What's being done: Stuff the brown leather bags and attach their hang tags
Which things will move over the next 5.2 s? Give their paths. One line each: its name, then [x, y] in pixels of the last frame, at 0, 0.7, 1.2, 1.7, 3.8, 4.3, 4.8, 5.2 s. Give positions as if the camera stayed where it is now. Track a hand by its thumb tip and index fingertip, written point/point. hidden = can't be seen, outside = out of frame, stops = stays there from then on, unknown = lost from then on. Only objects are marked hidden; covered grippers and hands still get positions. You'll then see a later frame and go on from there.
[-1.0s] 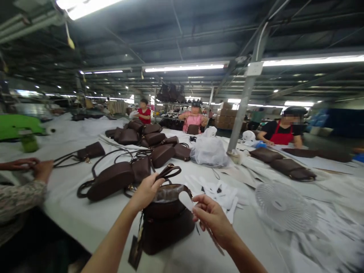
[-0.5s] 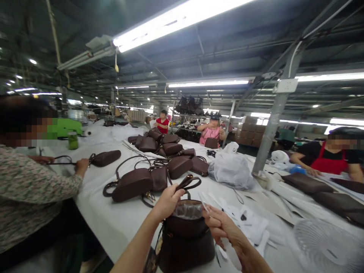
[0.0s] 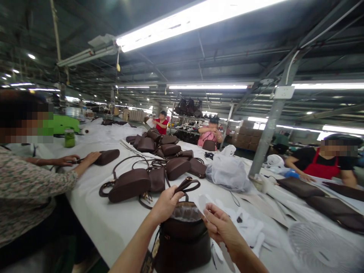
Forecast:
brown leather bag: [184, 240] [188, 236] [190, 238] [191, 236] [194, 200] [192, 205] [197, 215] [191, 223]
white tie strip: [209, 212] [249, 260] outside outside hidden hidden [188, 197] [193, 205]
left hand: [182, 192]/[181, 198] [184, 190]/[180, 195] [183, 192]/[182, 197] [187, 192]/[180, 197] [192, 205]/[186, 194] [187, 208]/[175, 182] [188, 207]/[190, 191] [185, 196]/[186, 191]
right hand: [204, 208]/[206, 212] [250, 257]/[252, 262] unknown

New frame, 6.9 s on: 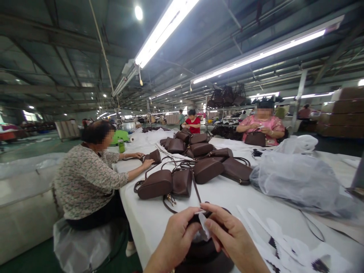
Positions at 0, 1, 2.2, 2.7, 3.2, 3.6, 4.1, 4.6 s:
brown leather bag: [202, 254] [202, 255] hidden hidden [201, 254] [204, 268] [201, 252] [197, 257]
white tie strip: [203, 222] [202, 221] [201, 218] [204, 223] [201, 220] [200, 222] [198, 224] [204, 232]
left hand: [199, 226]/[209, 213] [199, 222]/[207, 210] [205, 223]/[205, 224] [202, 226]/[209, 229] [196, 223]/[205, 227] [198, 222]/[207, 220] [193, 225]/[201, 233] [199, 237]/[200, 245]

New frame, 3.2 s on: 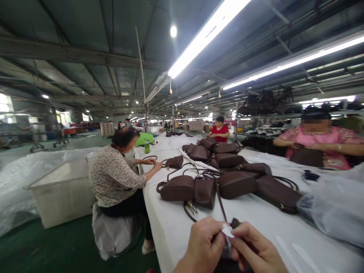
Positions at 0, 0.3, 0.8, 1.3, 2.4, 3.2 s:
brown leather bag: [226, 265] outside [226, 264] [222, 267] [203, 265] [226, 261]
white tie strip: [227, 231] [227, 233] [224, 234] [230, 244] [205, 193] [211, 201]
left hand: [221, 232]/[231, 239] [224, 232]/[234, 233] [218, 234]/[226, 245] [224, 248]/[225, 257] [215, 218]/[203, 224] [218, 271]/[224, 260]
right hand: [228, 234]/[232, 242] [227, 230]/[229, 238] [228, 235]/[220, 229] [231, 234]/[231, 237] [210, 181]/[207, 182] [222, 228]/[227, 229]

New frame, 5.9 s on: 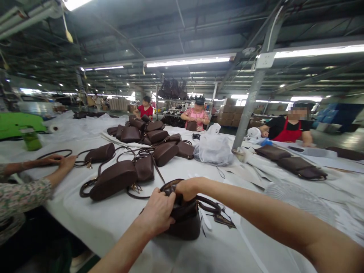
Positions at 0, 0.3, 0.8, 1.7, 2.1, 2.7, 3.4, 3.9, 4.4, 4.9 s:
brown leather bag: [182, 216] [182, 216] [180, 216] [177, 215] [176, 218] [176, 227] [179, 225] [175, 225] [185, 223] [189, 222]
left hand: [174, 221]/[174, 206] [186, 215]/[180, 207] [165, 186]/[167, 188] [194, 214]/[195, 214] [193, 213]/[195, 215] [168, 200]/[173, 201] [171, 189]/[171, 193] [163, 197]/[165, 199] [169, 209]/[168, 215] [180, 232]/[182, 212]
right hand: [186, 204]/[179, 206] [199, 183]/[185, 179] [183, 199]/[172, 171] [200, 201]/[201, 206] [194, 226]/[190, 201] [187, 222]/[191, 222] [184, 213]/[188, 209] [182, 203]/[183, 207] [198, 194]/[202, 197] [203, 200]/[201, 196]

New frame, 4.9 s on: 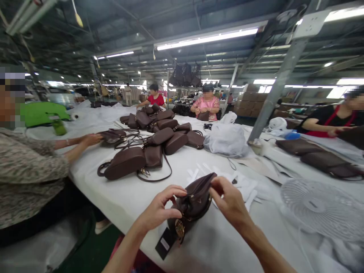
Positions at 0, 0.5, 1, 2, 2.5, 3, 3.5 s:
brown leather bag: [192, 206] [197, 204] [199, 201] [199, 203] [197, 208] [195, 212] [197, 199]
left hand: [183, 213]/[186, 196] [194, 209]/[193, 195] [201, 206]/[199, 198] [195, 207]/[203, 200] [197, 207]/[202, 200] [190, 204]/[194, 194] [192, 207]/[184, 185]
right hand: [209, 187]/[207, 184] [203, 196]/[199, 191] [203, 198]/[211, 211] [210, 194]/[204, 197] [204, 198]/[205, 193] [199, 190]/[197, 190] [192, 191]/[192, 193]

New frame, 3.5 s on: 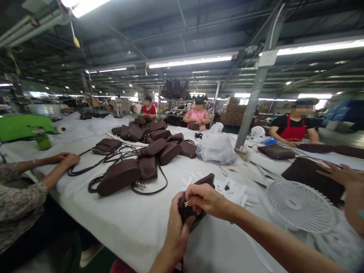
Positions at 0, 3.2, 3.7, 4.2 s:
left hand: [190, 216]/[181, 195] [143, 207]/[146, 210] [149, 207]/[150, 209] [103, 208]/[102, 204]
right hand: [190, 199]/[189, 201] [182, 169]/[180, 171] [132, 183]/[125, 176] [141, 189]/[133, 186]

